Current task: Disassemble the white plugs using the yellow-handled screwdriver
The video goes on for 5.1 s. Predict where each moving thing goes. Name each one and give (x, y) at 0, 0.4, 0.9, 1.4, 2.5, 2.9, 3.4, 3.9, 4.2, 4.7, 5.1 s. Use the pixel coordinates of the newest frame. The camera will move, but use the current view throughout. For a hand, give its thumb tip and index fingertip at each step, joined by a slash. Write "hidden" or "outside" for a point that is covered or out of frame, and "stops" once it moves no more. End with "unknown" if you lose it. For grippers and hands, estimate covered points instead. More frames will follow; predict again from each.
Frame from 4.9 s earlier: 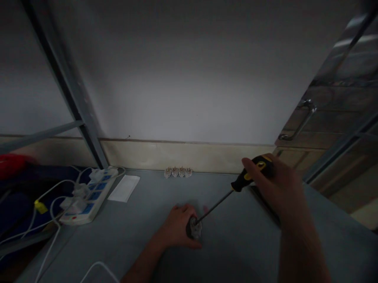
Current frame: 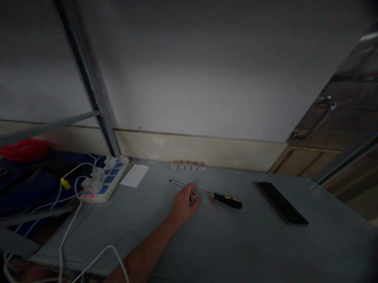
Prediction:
left hand: (195, 199)/(197, 187) (198, 205)/(203, 197) (200, 209)/(207, 203) (200, 211)/(206, 206) (201, 211)/(205, 211) (200, 210)/(205, 208) (200, 210)/(206, 207) (197, 205)/(202, 199) (189, 196)/(195, 189) (183, 174)/(185, 161) (189, 174)/(189, 164)

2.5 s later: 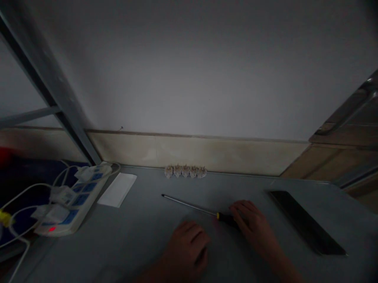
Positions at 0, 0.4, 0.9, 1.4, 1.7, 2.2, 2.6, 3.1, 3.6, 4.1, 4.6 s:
yellow and black screwdriver: (213, 214) (213, 214) (213, 214) (213, 217) (224, 227) (226, 243) stops
white plug: (202, 172) (202, 172) (202, 172) (202, 172) (202, 172) (201, 174) (205, 176) (220, 205) (219, 212) (216, 210) (212, 216)
white plug: (194, 171) (194, 171) (194, 171) (194, 171) (194, 171) (193, 173) (197, 174) (210, 199) (209, 204) (203, 207) (200, 213)
white plug: (185, 171) (185, 171) (185, 171) (185, 171) (185, 171) (185, 171) (190, 173) (204, 190) (205, 191) (208, 192) (209, 196)
white plug: (178, 171) (178, 171) (178, 171) (178, 171) (178, 171) (180, 172) (181, 171) (195, 184) (196, 185) (199, 186) (201, 189)
white plug: (169, 171) (169, 171) (169, 171) (169, 171) (169, 171) (172, 171) (174, 170) (187, 185) (189, 191) (191, 189) (193, 192)
left hand: (203, 249)/(209, 249) (202, 247)/(209, 245) (202, 249)/(210, 245) (197, 239)/(205, 231) (187, 225)/(194, 215) (178, 186)/(181, 169) (186, 186)/(187, 172) (200, 206)/(201, 189) (192, 210)/(196, 171) (196, 208)/(203, 179) (201, 222)/(209, 210)
right hand: (232, 210)/(229, 212) (231, 212)/(230, 210) (228, 225)/(223, 218) (234, 230)/(225, 221) (243, 234)/(234, 221) (202, 186)/(198, 170) (200, 193)/(194, 177) (217, 229)/(209, 206) (223, 229)/(212, 199) (221, 225)/(208, 200) (214, 207)/(207, 199)

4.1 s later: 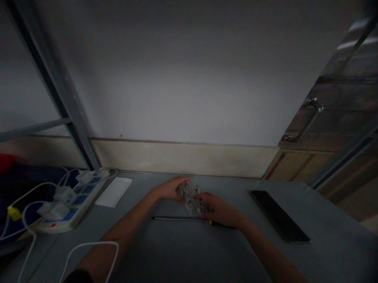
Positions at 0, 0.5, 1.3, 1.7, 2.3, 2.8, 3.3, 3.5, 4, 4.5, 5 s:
yellow and black screwdriver: (203, 221) (203, 221) (203, 221) (203, 221) (203, 221) (203, 221) (203, 221) (203, 220) (206, 226) (233, 184) (237, 172)
white plug: (191, 204) (188, 209) (185, 209) (184, 207) (184, 207) (184, 210) (184, 208) (184, 208) (184, 208) (184, 208) (186, 226)
left hand: (184, 205)/(191, 179) (187, 215)/(194, 204) (180, 209)/(185, 200) (176, 203)/(181, 192) (173, 204)/(178, 192) (180, 214)/(185, 203) (168, 215)/(173, 204) (162, 223)/(166, 213) (162, 224)/(160, 227) (183, 216)/(184, 212) (187, 241)/(189, 209)
right hand: (204, 218)/(194, 197) (199, 202)/(194, 196) (191, 183)/(191, 179) (183, 184)/(183, 181) (194, 183)/(192, 178) (201, 215)/(196, 205) (230, 237)/(222, 212) (234, 236)/(226, 218) (237, 236)/(232, 223) (276, 160)/(251, 152) (295, 146)/(306, 128)

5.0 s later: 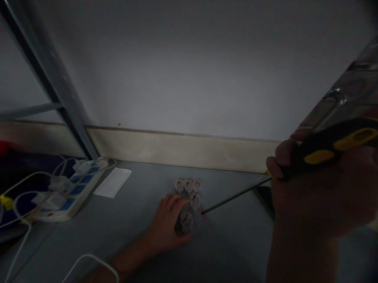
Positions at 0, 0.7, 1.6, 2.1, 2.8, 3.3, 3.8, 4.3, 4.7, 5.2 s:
yellow and black screwdriver: (270, 178) (227, 177) (217, 196) (218, 193) (224, 192) (222, 193) (221, 194) (220, 193) (220, 196) (217, 192)
white plug: (187, 221) (190, 230) (189, 236) stops
left hand: (187, 235)/(190, 204) (194, 254)/(193, 220) (196, 265)/(194, 226) stops
right hand: (349, 143)/(377, 118) (262, 154)/(270, 130) (214, 181)/(241, 154) (227, 180)/(234, 147) (236, 170)/(248, 142) (232, 170)/(247, 145) (230, 171)/(245, 149) (231, 174)/(242, 148) (237, 173)/(239, 151) (237, 172)/(241, 146)

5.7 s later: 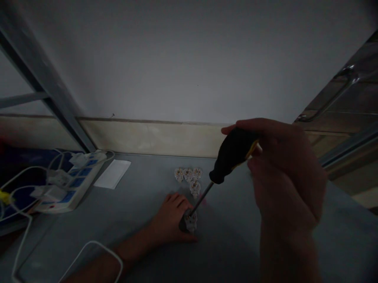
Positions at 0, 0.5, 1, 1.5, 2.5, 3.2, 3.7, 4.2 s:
yellow and black screwdriver: (216, 180) (215, 179) (220, 180) (220, 177) (219, 180) (229, 183) (218, 178) (214, 173)

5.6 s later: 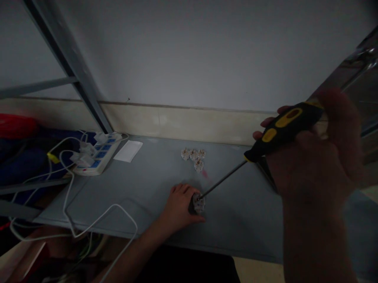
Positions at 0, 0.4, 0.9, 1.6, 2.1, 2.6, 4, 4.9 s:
yellow and black screwdriver: (249, 158) (267, 150) (237, 155) (228, 158) (228, 158) (225, 158) (274, 145) (259, 169)
left hand: (204, 224)/(200, 195) (204, 223)/(201, 193) (203, 220)/(200, 193) (203, 220)/(200, 192) (203, 218)/(200, 192) (202, 218)/(200, 192) (185, 205)/(181, 181) (184, 181)/(189, 181)
right hand: (286, 136)/(326, 92) (316, 129)/(368, 84) (277, 136)/(301, 100) (238, 129)/(284, 111) (262, 123)/(275, 118) (257, 122)/(263, 118) (357, 118)/(313, 113) (304, 165)/(290, 159)

